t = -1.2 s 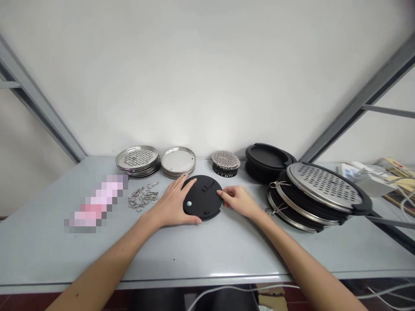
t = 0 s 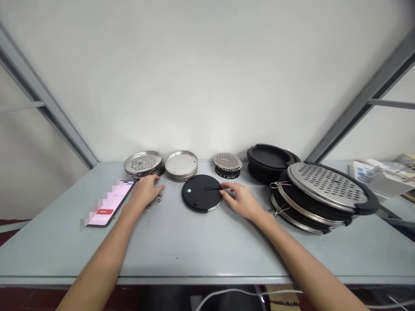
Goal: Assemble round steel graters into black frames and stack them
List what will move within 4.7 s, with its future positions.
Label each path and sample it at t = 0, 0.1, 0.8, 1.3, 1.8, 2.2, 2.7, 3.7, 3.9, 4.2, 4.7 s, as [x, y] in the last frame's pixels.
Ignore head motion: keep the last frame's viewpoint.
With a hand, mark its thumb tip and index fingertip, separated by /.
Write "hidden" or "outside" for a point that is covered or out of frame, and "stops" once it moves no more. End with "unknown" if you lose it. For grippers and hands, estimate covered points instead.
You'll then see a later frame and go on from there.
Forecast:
round steel grater in black frame: [202, 193] [202, 193] [192, 199] [192, 199] [192, 199] [192, 199] [192, 199] [192, 199] [192, 199] [192, 199] [195, 197]
small metal wire clip: hidden hidden hidden [171, 177] [186, 181] [193, 185] [197, 186] [195, 186] [198, 186] [212, 181] [221, 182]
left hand: [163, 186]/[161, 181] [161, 187]/[162, 185] [163, 187]/[161, 191] [178, 176]/[175, 178] [187, 184]/[187, 179] [191, 186]/[190, 185] [192, 190]/[196, 185] [193, 188]/[195, 187] [195, 189]/[197, 189] [188, 182]/[191, 184] [195, 196]/[193, 184]
right hand: [222, 192]/[219, 186] [220, 194]/[218, 186] [213, 205]/[208, 189] [215, 200]/[210, 188] [190, 193]/[186, 187] [193, 189]/[192, 190] [199, 186]/[198, 185] [197, 190]/[196, 185] [200, 186]/[199, 185] [212, 173]/[211, 175] [219, 180]/[215, 179]

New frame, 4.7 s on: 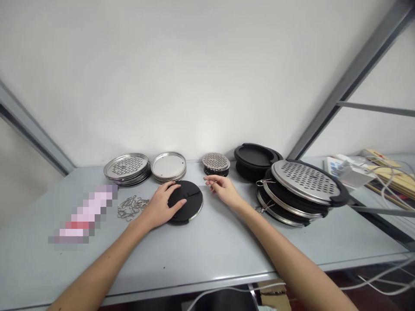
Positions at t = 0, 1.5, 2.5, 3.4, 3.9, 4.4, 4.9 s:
round steel grater in black frame: [184, 201] [190, 199] [201, 215] [198, 219] stops
small metal wire clip: [210, 184] [202, 188] [201, 188] [194, 191] stops
left hand: [183, 199]/[181, 187] [181, 205]/[182, 189] [192, 214]/[194, 201] [191, 203]/[193, 191] [198, 202]/[195, 196] stops
right hand: [208, 182]/[204, 180] [207, 190]/[200, 188] [205, 189]/[200, 187] [200, 193]/[193, 190] [202, 193]/[193, 195] stops

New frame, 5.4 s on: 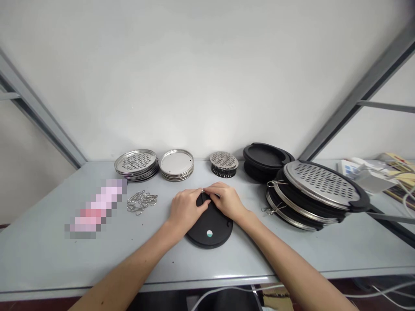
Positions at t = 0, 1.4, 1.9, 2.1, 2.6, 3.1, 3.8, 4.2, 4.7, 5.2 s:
round steel grater in black frame: [209, 219] [208, 218] [209, 219] [209, 221] [208, 220] [209, 221] [209, 222] [209, 223] [207, 218] [200, 219]
small metal wire clip: [203, 190] hidden hidden hidden hidden hidden hidden [211, 194] stops
left hand: [205, 201]/[204, 194] [205, 200]/[201, 194] [206, 200]/[205, 194] [206, 200]/[203, 194] [208, 201]/[205, 194] [208, 201]/[206, 196] [209, 202]/[208, 195] [209, 203]/[211, 195] [209, 200]/[209, 188] [205, 215]/[207, 191]
right hand: [210, 193]/[201, 192] [209, 194]/[202, 196] [212, 193]/[204, 197] [213, 194]/[205, 197] [214, 196]/[206, 197] [213, 197]/[207, 199] [216, 197]/[211, 202] [219, 196]/[213, 199] [216, 191]/[211, 189] [214, 192]/[210, 191]

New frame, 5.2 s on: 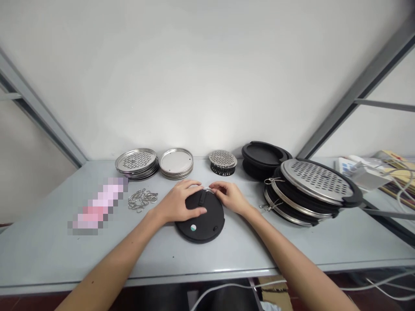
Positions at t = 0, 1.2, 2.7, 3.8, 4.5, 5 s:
round steel grater in black frame: [200, 214] [193, 188] [202, 184] [200, 180] [205, 188] [203, 187]
small metal wire clip: [209, 189] hidden [221, 187] [217, 201] hidden hidden
left hand: [205, 211]/[207, 188] [176, 178]/[186, 183] [193, 198]/[196, 182] [182, 177]/[187, 171] [174, 181]/[174, 170] [183, 188]/[191, 180]
right hand: [214, 189]/[209, 188] [211, 193]/[208, 191] [224, 185]/[219, 169] [221, 178]/[222, 168] [216, 194]/[209, 187] [217, 196]/[207, 185]

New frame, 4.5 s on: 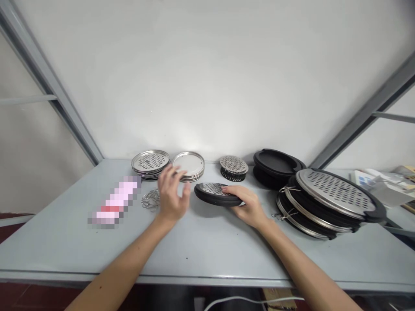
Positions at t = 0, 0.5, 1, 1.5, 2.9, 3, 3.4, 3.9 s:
round steel grater in black frame: [218, 194] [217, 192] [330, 165] outside [341, 187] [340, 188] [344, 187] [349, 188]
left hand: [191, 184]/[190, 174] [198, 192]/[207, 184] [199, 191]/[200, 184] [195, 188]/[197, 187] [199, 196]/[203, 193] [199, 197]/[204, 194] [200, 198]/[204, 196] [193, 190]/[196, 185]
right hand: [230, 200]/[224, 192] [231, 202]/[222, 190] [364, 186]/[361, 164] outside [345, 203]/[351, 186] [340, 203]/[349, 187] [323, 211]/[325, 198] [212, 187]/[207, 185]

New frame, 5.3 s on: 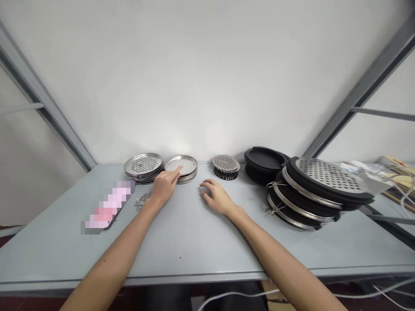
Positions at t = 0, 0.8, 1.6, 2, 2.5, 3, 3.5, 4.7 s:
shallow round steel tray: [181, 166] [191, 175] [202, 197] stops
left hand: [179, 175]/[183, 168] [190, 189]/[195, 186] [204, 214]/[206, 210] [204, 214]/[205, 207] [203, 213]/[207, 194] [202, 210]/[207, 193] [204, 212]/[209, 196] [190, 190]/[194, 181]
right hand: [203, 192]/[199, 187] [223, 176]/[220, 170] [222, 178]/[221, 171] [222, 179]/[224, 169] [229, 177]/[230, 170] [227, 180]/[229, 170] [226, 179]/[230, 168] [230, 175]/[228, 162]

